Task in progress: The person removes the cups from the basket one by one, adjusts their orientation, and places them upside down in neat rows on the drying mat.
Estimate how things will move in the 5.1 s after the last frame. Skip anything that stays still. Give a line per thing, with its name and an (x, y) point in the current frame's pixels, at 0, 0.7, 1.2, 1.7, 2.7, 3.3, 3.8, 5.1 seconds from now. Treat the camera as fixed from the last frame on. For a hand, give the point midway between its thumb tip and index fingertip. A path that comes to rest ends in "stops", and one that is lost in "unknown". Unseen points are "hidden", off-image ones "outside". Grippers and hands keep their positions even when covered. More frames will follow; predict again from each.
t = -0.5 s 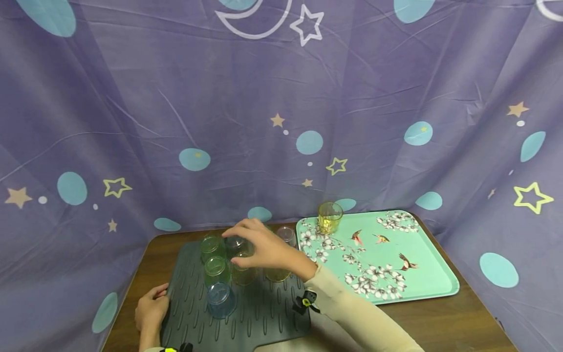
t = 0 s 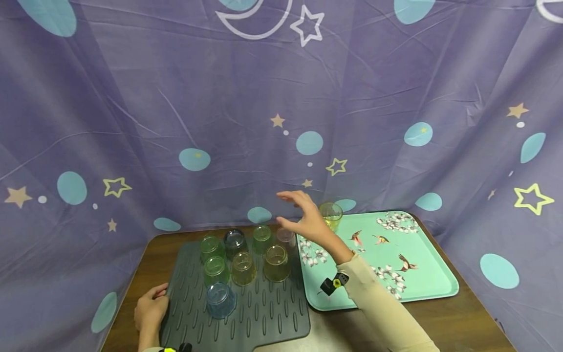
right hand: (271, 208) (320, 196) (333, 197) (336, 203) (334, 215) (332, 217) (330, 217) (326, 217)

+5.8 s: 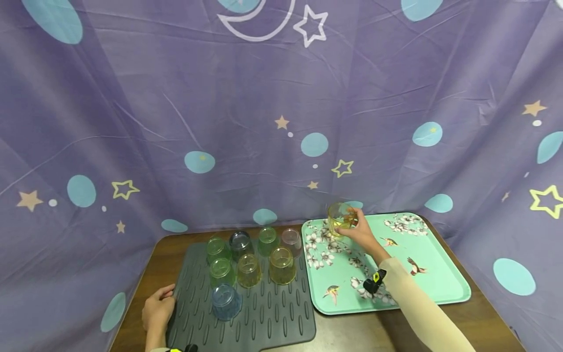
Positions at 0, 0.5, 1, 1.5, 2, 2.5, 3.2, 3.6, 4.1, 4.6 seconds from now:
yellow translucent cup: (341, 220) (344, 215) (343, 213) (342, 213) (338, 215) (325, 224) (310, 231) (300, 240) (282, 256) (270, 269)
right hand: (335, 218) (338, 214) (337, 211) (337, 208) (332, 210) (319, 219) (303, 231) (291, 240) (273, 256) (261, 270)

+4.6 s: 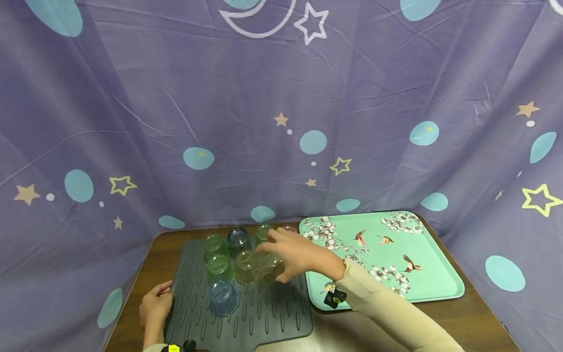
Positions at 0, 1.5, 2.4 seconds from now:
yellow translucent cup: (268, 265) (256, 291) hidden
right hand: (259, 266) (250, 291) unknown

